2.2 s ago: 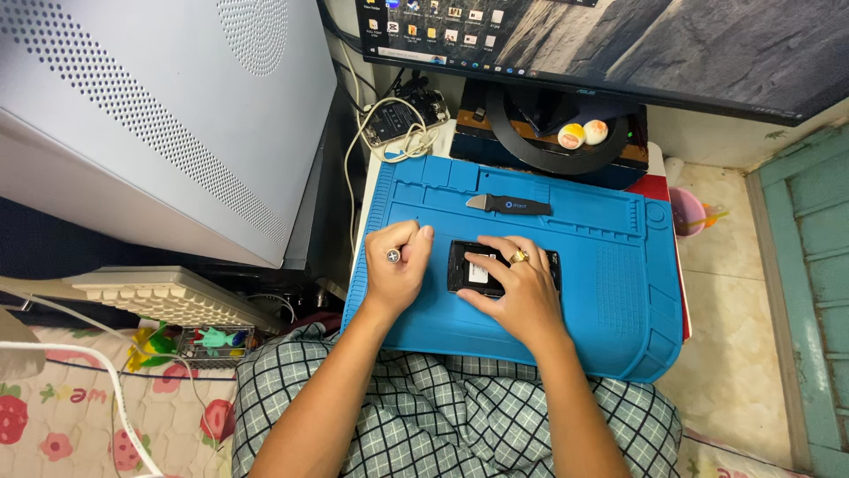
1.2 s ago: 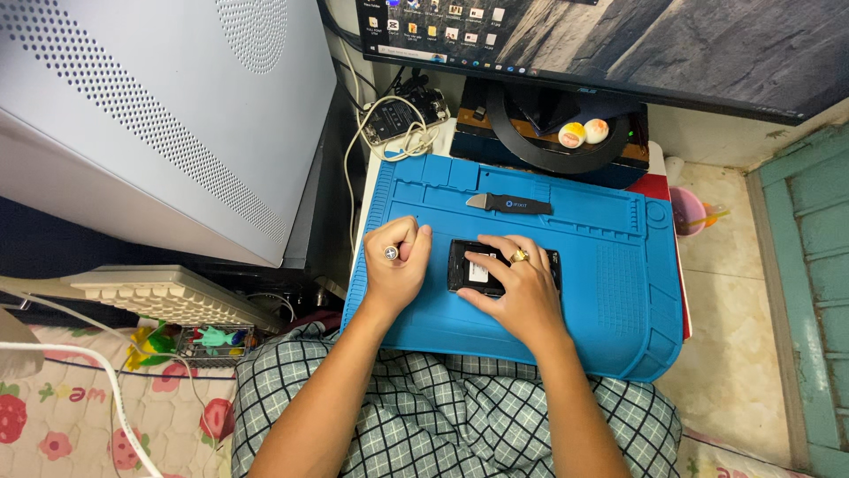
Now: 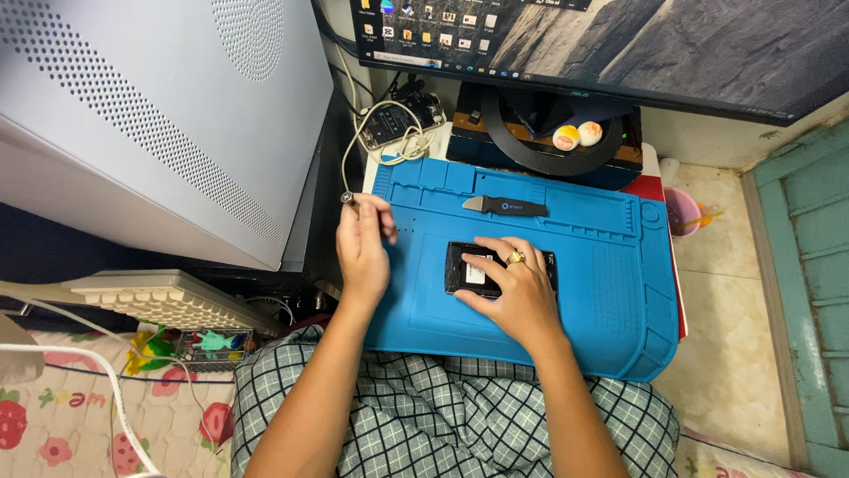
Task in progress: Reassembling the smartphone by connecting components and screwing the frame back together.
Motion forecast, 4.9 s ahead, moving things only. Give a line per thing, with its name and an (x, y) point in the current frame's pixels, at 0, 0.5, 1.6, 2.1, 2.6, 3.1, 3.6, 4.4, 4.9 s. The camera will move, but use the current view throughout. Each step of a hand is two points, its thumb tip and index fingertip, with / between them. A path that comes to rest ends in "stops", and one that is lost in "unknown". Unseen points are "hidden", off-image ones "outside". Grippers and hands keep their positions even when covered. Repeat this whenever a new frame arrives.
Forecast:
small metallic precision screwdriver: (366, 210) (369, 208) (384, 210) (382, 208) (379, 207) (371, 206) (381, 204) (446, 245) (447, 248)
left hand: (364, 204)/(387, 211) (363, 195)/(379, 208) (389, 200)/(397, 205) (371, 199)/(384, 201) (379, 197)/(388, 202) (371, 195)/(381, 205) (380, 195)/(389, 201) (454, 240)/(458, 242) (457, 242)/(460, 247)
right hand: (457, 292)/(464, 261) (458, 291)/(464, 260) (471, 273)/(471, 251) (473, 273)/(471, 254) (474, 269)/(472, 253) (474, 271)/(474, 254) (475, 268)/(473, 252) (480, 264)/(482, 256) (481, 264)/(486, 268)

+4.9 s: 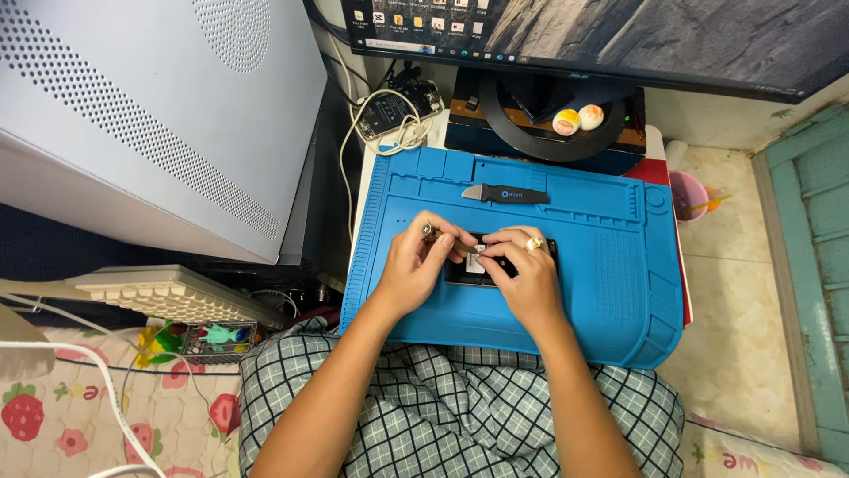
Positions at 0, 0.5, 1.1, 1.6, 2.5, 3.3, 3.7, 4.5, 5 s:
small metallic precision screwdriver: (443, 239) (443, 239) (444, 239) (446, 241) (451, 246) (407, 221) (415, 219) (440, 235) (448, 241)
left hand: (453, 233)/(457, 237) (451, 233)/(456, 238) (453, 234)/(457, 238) (456, 236)/(458, 239) (466, 242)/(468, 244) (409, 210)/(414, 216) (433, 229)/(413, 187) (455, 247)/(448, 209) (463, 253)/(459, 220)
right hand: (480, 255)/(485, 258) (476, 258)/(489, 263) (477, 257)/(491, 263) (476, 257)/(490, 263) (477, 260)/(490, 265) (463, 286)/(471, 238) (460, 284)/(469, 243) (460, 283)/(464, 255) (461, 286)/(464, 257)

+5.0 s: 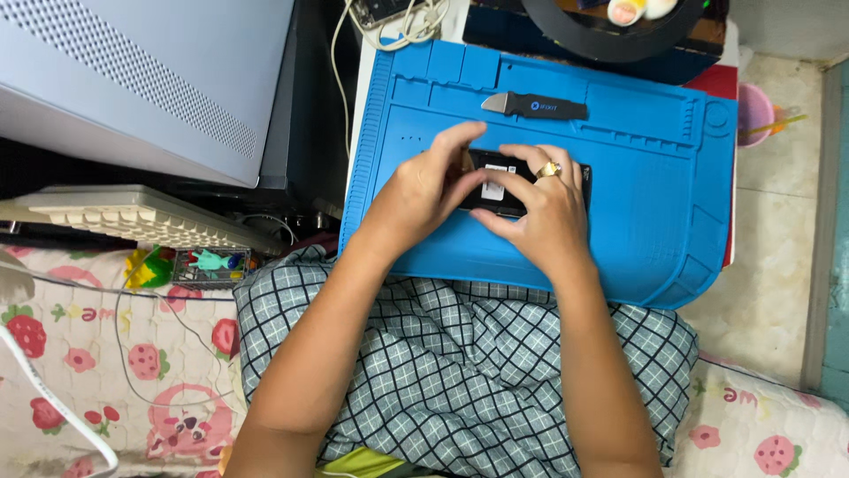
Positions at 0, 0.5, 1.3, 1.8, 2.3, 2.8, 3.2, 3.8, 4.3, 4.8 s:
left hand: (481, 176)/(481, 132) (484, 172)/(499, 158) (487, 171)/(506, 161) (481, 166)/(503, 160) (481, 167)/(508, 157) stops

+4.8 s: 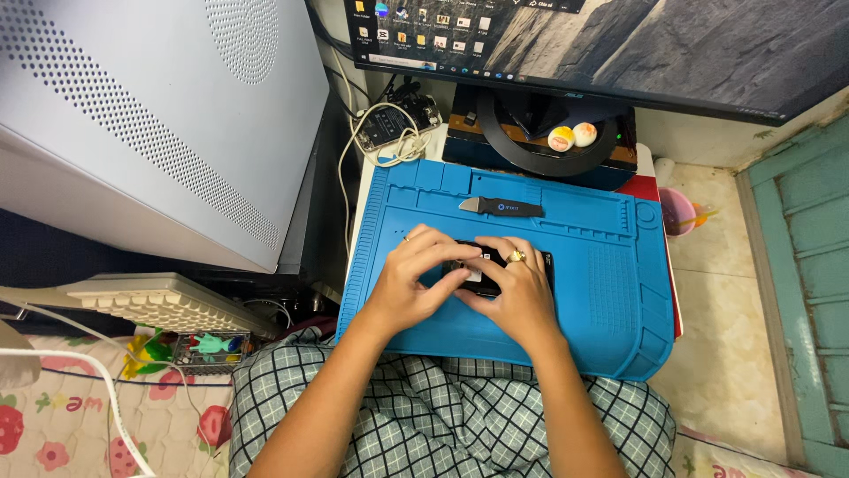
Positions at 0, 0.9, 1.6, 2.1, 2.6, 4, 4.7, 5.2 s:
small metallic precision screwdriver: (451, 263) (451, 262) (453, 259) (450, 253) (450, 254) (451, 254) (367, 212) (355, 207)
left hand: (468, 265)/(482, 252) (466, 265)/(482, 253) (465, 265)/(482, 243) (457, 266)/(469, 226) (459, 265)/(470, 227) (457, 265)/(470, 226) (388, 212)/(365, 175) (368, 207)/(348, 177)

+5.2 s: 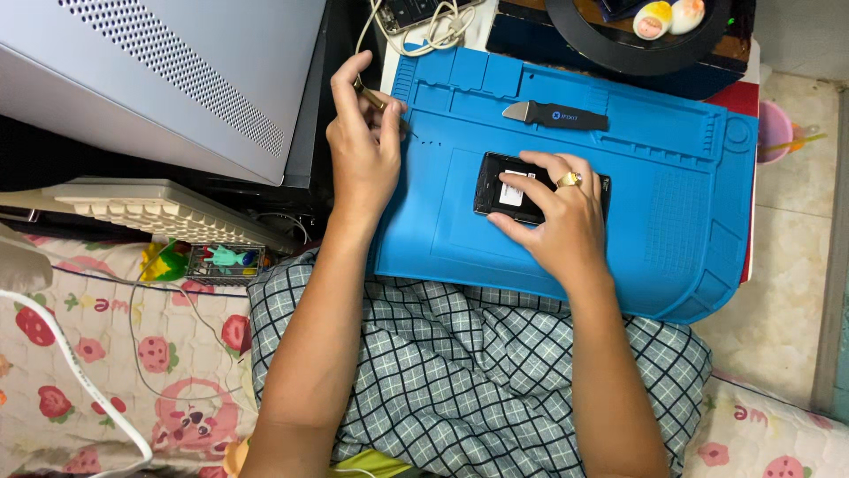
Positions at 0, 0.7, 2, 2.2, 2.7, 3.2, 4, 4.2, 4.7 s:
small metallic precision screwdriver: (375, 102) (437, 133) (471, 153) (470, 152) (474, 154) (480, 161) (465, 160) (456, 160) (453, 150)
left hand: (391, 104)/(366, 59) (459, 134)/(434, 89) (495, 162)/(478, 121) (494, 162)/(478, 120) (498, 165)/(482, 121) (503, 168)/(488, 127) (479, 157)/(485, 134) (474, 156)/(479, 134) (471, 152)/(473, 134)
right hand: (492, 214)/(503, 182) (504, 204)/(509, 179) (506, 198)/(514, 202) (506, 198)/(515, 205) (509, 198)/(517, 206) (509, 198)/(518, 206) (495, 212)/(506, 172) (496, 211)/(505, 176) (493, 212)/(500, 188)

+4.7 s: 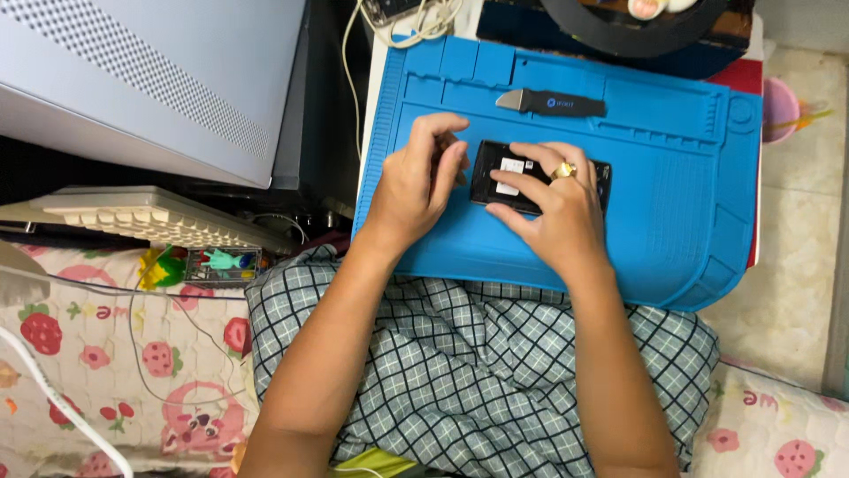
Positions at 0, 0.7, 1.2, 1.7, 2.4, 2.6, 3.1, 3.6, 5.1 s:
small metallic precision screwdriver: (443, 143) hidden hidden hidden hidden hidden hidden hidden (377, 110)
left hand: (462, 145)/(463, 126) (494, 167)/(501, 151) (489, 165)/(522, 149) (502, 171)/(526, 165) (498, 165)/(521, 162) (500, 166)/(521, 166) (508, 175)/(526, 166) (498, 169)/(522, 162) (395, 102)/(359, 67)
right hand: (489, 205)/(495, 180) (489, 205)/(496, 180) (493, 208)/(497, 180) (492, 204)/(502, 181) (491, 204)/(501, 179) (489, 203)/(501, 180) (489, 205)/(501, 181) (490, 204)/(503, 181) (490, 208)/(503, 164)

